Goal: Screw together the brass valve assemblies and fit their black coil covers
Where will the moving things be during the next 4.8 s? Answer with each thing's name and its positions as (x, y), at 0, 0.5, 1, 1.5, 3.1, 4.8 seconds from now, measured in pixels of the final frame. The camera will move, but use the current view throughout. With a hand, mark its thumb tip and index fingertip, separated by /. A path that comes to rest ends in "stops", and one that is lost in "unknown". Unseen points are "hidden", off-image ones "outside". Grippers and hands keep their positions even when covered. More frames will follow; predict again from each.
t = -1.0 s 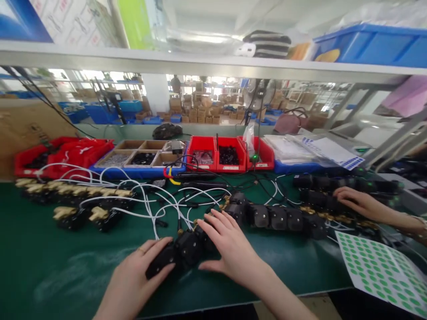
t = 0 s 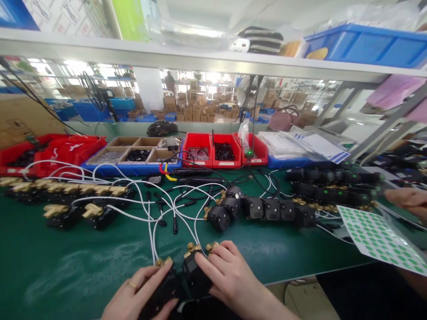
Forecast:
valve with black cover on top: (189, 268) (217, 250) (238, 238) (228, 242) hidden hidden
valve with black cover on top: (196, 271) (244, 251) (258, 233) (259, 225) hidden hidden
valve with black cover on top: (219, 264) (260, 248) (276, 234) (278, 227) hidden hidden
right hand: (201, 277)/(195, 255) (250, 260)/(240, 239) (265, 237)/(255, 218) (291, 224)/(305, 203) (142, 250)/(140, 233) (205, 265)/(205, 241)

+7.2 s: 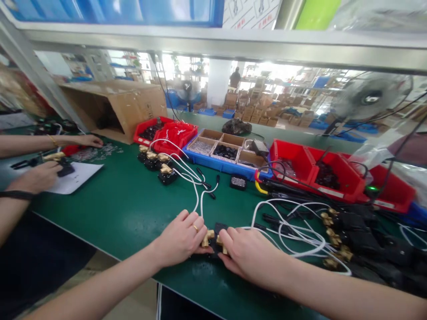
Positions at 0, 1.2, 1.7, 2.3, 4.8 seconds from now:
brass valve with black base and white cable: (228, 245) hidden hidden (263, 259) (263, 259)
brass valve with black base and white cable: (209, 242) hidden hidden (234, 253) hidden
brass valve with black base and white cable: (190, 238) hidden hidden (213, 249) (213, 249)
brass valve with black base and white cable: (167, 174) (175, 169) (169, 169) (163, 225) (219, 244)
brass valve with black base and white cable: (153, 162) (165, 166) (160, 167) (137, 209) hidden
brass valve with black base and white cable: (144, 155) (154, 162) (148, 165) (119, 204) hidden
left hand: (214, 248)/(199, 235) (159, 164)/(157, 154) (160, 165)/(155, 164) (142, 205)/(135, 204) (275, 289)/(292, 269)
right hand: (222, 253)/(225, 245) (171, 169)/(174, 162) (162, 170)/(167, 163) (140, 218)/(148, 206) (391, 315)/(355, 271)

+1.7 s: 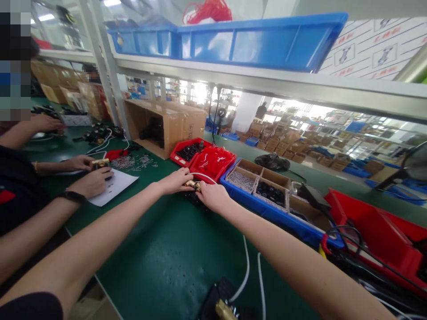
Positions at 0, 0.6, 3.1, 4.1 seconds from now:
brass valve with black base and white cable: (204, 196) (195, 282) outside outside
brass valve with black base and white cable: (193, 190) (169, 246) hidden (213, 299)
brass valve with black base and white cable: (183, 186) (154, 239) hidden (199, 286)
left hand: (193, 188)/(188, 185) (172, 238)/(164, 234) outside outside
right hand: (196, 194)/(202, 187) (171, 261)/(180, 243) unknown

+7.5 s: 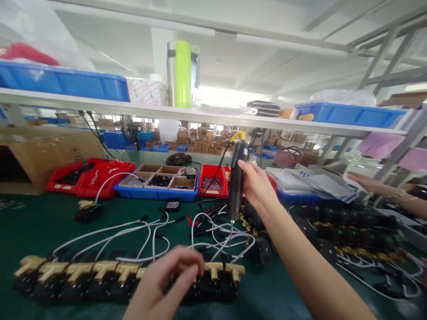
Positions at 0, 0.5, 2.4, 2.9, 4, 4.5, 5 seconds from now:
black electric screwdriver with yellow cable end: (238, 178) (233, 135) hidden (174, 157) (271, 238) (259, 247) (255, 246)
brass valve with black base and white cable: (232, 278) (232, 278) hidden hidden (239, 282) stops
right hand: (237, 162)/(238, 166) (243, 136)/(224, 141) unknown

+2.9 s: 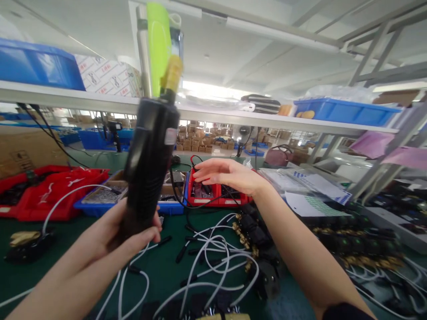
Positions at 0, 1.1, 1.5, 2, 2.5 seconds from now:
black electric screwdriver with yellow cable end: (148, 169) outside outside outside outside
left hand: (170, 224)/(167, 211) outside outside outside outside

